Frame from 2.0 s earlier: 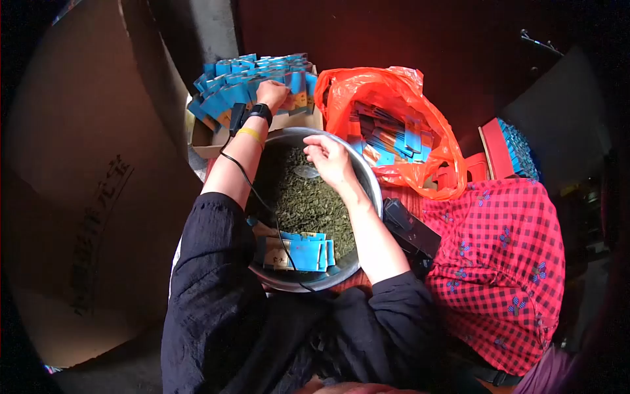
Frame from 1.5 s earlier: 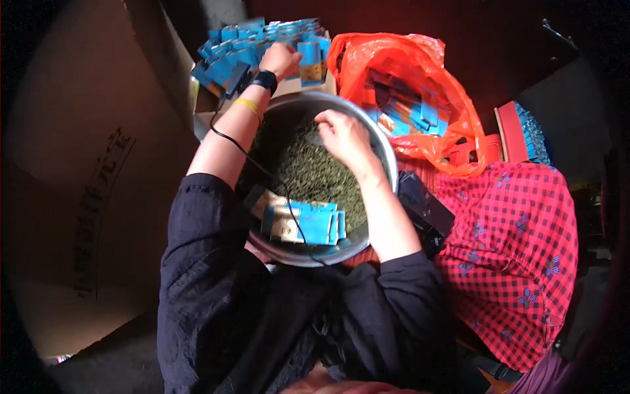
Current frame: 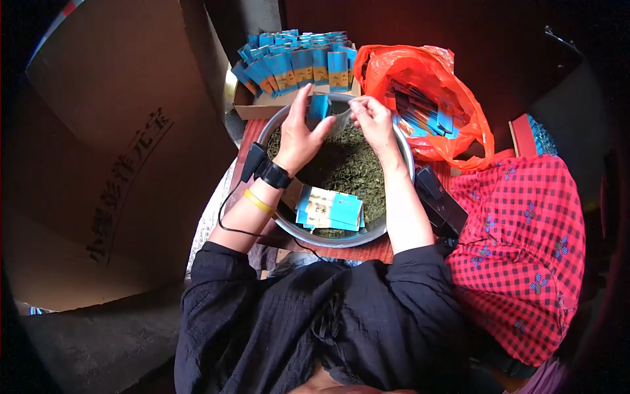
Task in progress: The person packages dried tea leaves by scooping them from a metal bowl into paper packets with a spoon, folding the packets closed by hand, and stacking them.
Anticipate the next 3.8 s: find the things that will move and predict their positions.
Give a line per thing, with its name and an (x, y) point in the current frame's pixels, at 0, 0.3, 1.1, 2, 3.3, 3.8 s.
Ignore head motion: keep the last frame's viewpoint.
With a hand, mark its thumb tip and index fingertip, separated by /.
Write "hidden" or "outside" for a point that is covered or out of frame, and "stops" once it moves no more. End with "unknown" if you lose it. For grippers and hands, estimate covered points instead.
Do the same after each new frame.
clear plastic spoon: (342, 120) (361, 107) (358, 110) (398, 95) (361, 105) (350, 111)
blue paper tea packet: (317, 109) (330, 114) (335, 118) (326, 117) stops
left hand: (333, 122)/(307, 87) (337, 134)/(313, 89) (338, 136)/(322, 92) (336, 129)/(325, 99) (329, 131)/(320, 101) (333, 135)/(322, 102)
right hand: (353, 104)/(350, 104) (378, 93)/(377, 96) (376, 95)/(373, 97) (418, 100)/(410, 99) (385, 95)/(377, 97) (360, 102)/(362, 100)

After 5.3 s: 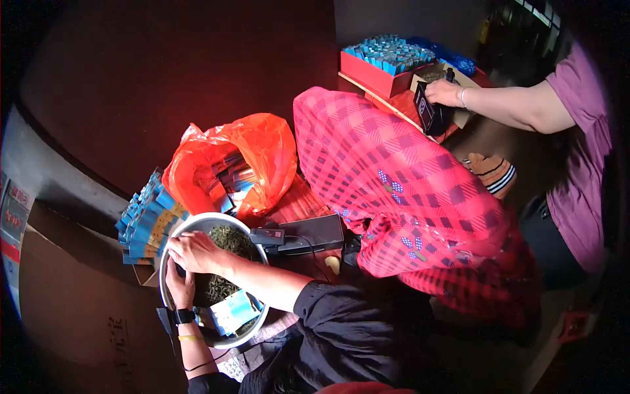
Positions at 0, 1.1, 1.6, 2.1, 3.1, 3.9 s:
clear plastic spoon: hidden hidden hidden hidden (185, 233) (173, 250)
left hand: (191, 263)/(175, 251) (191, 265)/(175, 254) (191, 262)/(175, 251) (190, 263)/(175, 254) (182, 265)/(164, 257) (183, 265)/(164, 256)
right hand: (173, 251)/(176, 246) (169, 244)/(174, 241) (171, 237)/(174, 234) (171, 245)/(174, 243) (185, 212)/(188, 216) (171, 233)/(175, 231)

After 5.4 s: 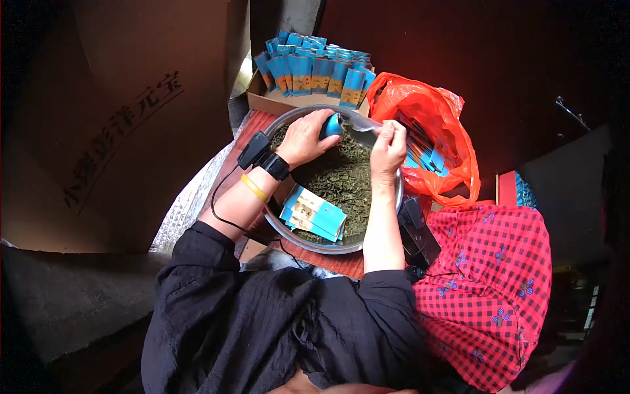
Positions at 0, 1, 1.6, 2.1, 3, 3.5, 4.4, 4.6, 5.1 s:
clear plastic spoon: (365, 125) hidden (355, 156) stops
blue paper tea packet: (332, 126) (353, 132) (343, 131) (360, 126) (346, 132) (299, 64) (273, 78) stops
left hand: (339, 141)/(333, 113) (337, 139)/(335, 119) (336, 128)/(338, 120) (336, 132)/(337, 114) (339, 129)/(338, 125) (285, 59)/(286, 61) (259, 70)/(256, 67) (256, 66)/(251, 65) (255, 70)/(240, 64)
right hand: (387, 123)/(385, 123) (350, 141)/(354, 129) (347, 133)/(351, 126) (359, 129)/(368, 127) (353, 126)/(356, 124) (345, 130)/(345, 121) (387, 192)/(378, 183) (393, 214)/(381, 195) (420, 221)/(400, 187)

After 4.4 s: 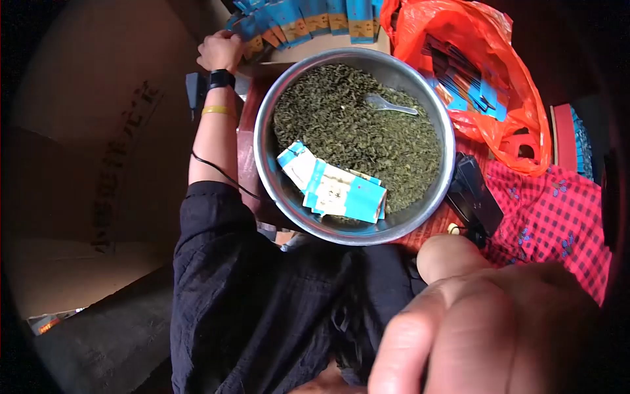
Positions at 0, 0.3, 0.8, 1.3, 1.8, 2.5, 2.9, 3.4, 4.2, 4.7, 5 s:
blue paper tea packet: (349, 195) (349, 195) (349, 195) (352, 199) (353, 130) (339, 90) (340, 95) (358, 104) (348, 98) (340, 91) (337, 90)
left hand: (234, 35)/(231, 34) (228, 33)/(225, 34) (230, 38)/(212, 39) (345, 195)/(359, 169) (351, 149)/(363, 131) (332, 103)/(343, 74) (341, 104)/(349, 82) (348, 116)/(359, 93) (365, 122)/(341, 90) (356, 111)/(332, 81) (353, 108)/(329, 80)
right hand: (419, 244)/(405, 219) (424, 295)/(406, 256) (466, 313)/(441, 256) (515, 347)/(504, 298) (378, 98)/(371, 86) (359, 81)/(346, 75) (363, 87)/(349, 80) (365, 94)/(354, 86) (369, 90)/(368, 75) (395, 104)/(398, 103) (389, 108)/(394, 104)

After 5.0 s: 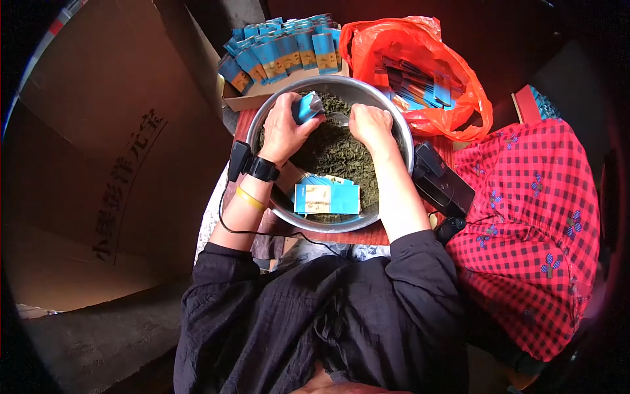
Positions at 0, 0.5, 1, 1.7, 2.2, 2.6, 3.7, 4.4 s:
clear plastic spoon: (342, 119) (341, 112) (329, 102) (346, 98) (323, 93) (325, 93) (331, 91) (343, 90)
right hand: (353, 121)/(357, 117) (351, 110)/(354, 107) (339, 94)/(340, 93) (362, 84)/(359, 89) (337, 86)/(339, 83) (341, 103)/(343, 105) (349, 82)/(349, 82) (365, 76)/(356, 79)

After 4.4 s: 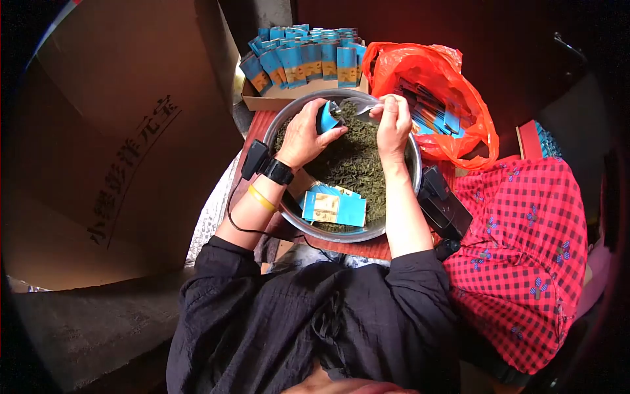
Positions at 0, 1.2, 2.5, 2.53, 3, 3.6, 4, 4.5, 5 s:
clear plastic spoon: (366, 107) (357, 138) stops
blue paper tea packet: (328, 117) (329, 117) (333, 127) (332, 128) (333, 120) (339, 117) (359, 119) (347, 106) (320, 69)
left hand: (344, 132)/(325, 102) (334, 130)/(319, 90) (329, 119)/(329, 114) (328, 118)/(328, 112) (327, 114)/(327, 106) (327, 115)/(328, 108) (323, 116)/(323, 107) (343, 132)/(334, 101) (306, 71)/(306, 72)
right hand: (388, 97)/(379, 98) (330, 127)/(335, 116) (338, 124)/(342, 110) (336, 126)/(340, 115) (340, 116)/(345, 118) (347, 109)/(350, 109) (365, 109)/(372, 104) (349, 107)/(354, 107) (353, 105)/(353, 96)

